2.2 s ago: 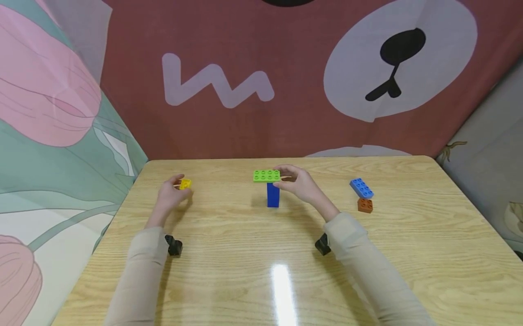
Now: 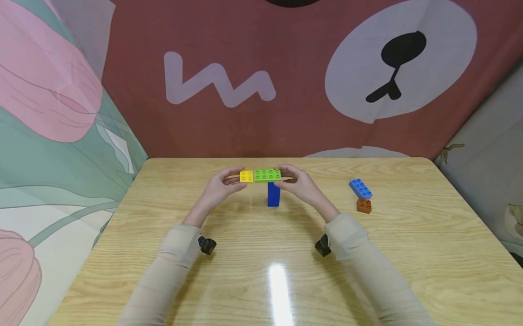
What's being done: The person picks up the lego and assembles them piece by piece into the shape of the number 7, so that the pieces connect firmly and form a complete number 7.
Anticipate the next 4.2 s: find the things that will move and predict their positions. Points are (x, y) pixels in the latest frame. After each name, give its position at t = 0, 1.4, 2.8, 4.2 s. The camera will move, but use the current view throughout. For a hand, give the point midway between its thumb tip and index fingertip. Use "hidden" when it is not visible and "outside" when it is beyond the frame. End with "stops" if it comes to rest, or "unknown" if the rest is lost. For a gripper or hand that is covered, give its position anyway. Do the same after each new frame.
light blue 2x4 lego brick: (360, 189) (360, 189) (360, 189) (335, 164)
right hand: (276, 175) (323, 161) (367, 183) (338, 164)

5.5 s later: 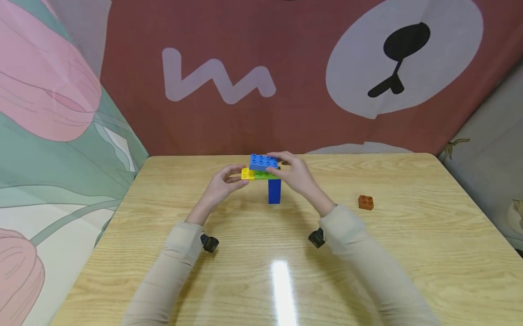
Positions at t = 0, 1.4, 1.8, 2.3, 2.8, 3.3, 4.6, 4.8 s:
dark blue lego column with green plate: (274, 185) (274, 185) (273, 197) stops
light blue 2x4 lego brick: (264, 162) (255, 168) (252, 169) (252, 170) (252, 171) (252, 171) (256, 173) (256, 173)
right hand: (268, 162) (260, 167) (256, 175) (257, 173) (257, 173) (258, 172) (262, 174) (263, 174)

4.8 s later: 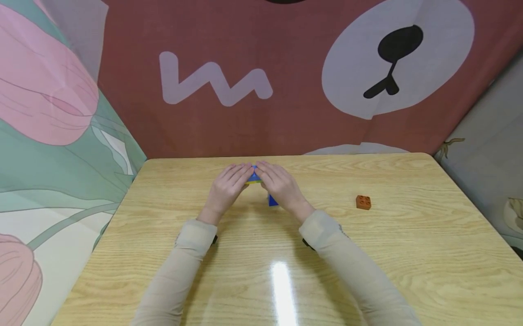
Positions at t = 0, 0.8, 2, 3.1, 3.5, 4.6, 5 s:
dark blue lego column with green plate: (272, 199) (272, 200) (275, 187) stops
brown 2x2 lego brick: (363, 202) (363, 202) (363, 202) (363, 202) (363, 202) (354, 181) (327, 165)
right hand: (261, 176) (260, 176) (321, 160) (361, 185) (364, 194) (356, 180) (330, 163)

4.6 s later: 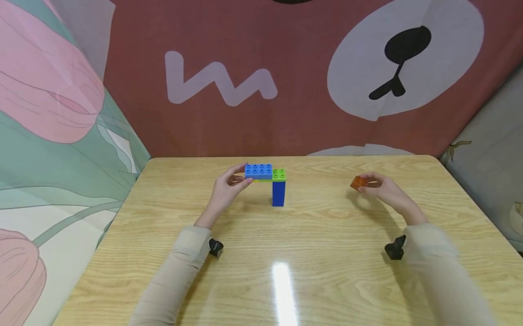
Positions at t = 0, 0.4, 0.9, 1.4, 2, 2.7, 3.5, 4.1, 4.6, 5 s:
brown 2x2 lego brick: (359, 183) (333, 167) (297, 166) (283, 169) stops
left hand: (251, 171) (252, 170) (251, 171) (251, 171) (252, 171) (271, 177) stops
right hand: (360, 182) (335, 164) (301, 165) (285, 168) (282, 168) (282, 167) (281, 178) (282, 177) stops

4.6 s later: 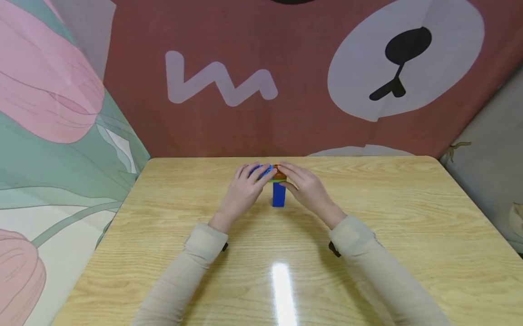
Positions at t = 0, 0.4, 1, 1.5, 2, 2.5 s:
dark blue lego column with green plate: (279, 190) (279, 190) (279, 190) (281, 189) (283, 196) (283, 201)
left hand: (271, 176) (273, 178) (252, 171) (252, 171) (254, 170) (254, 175)

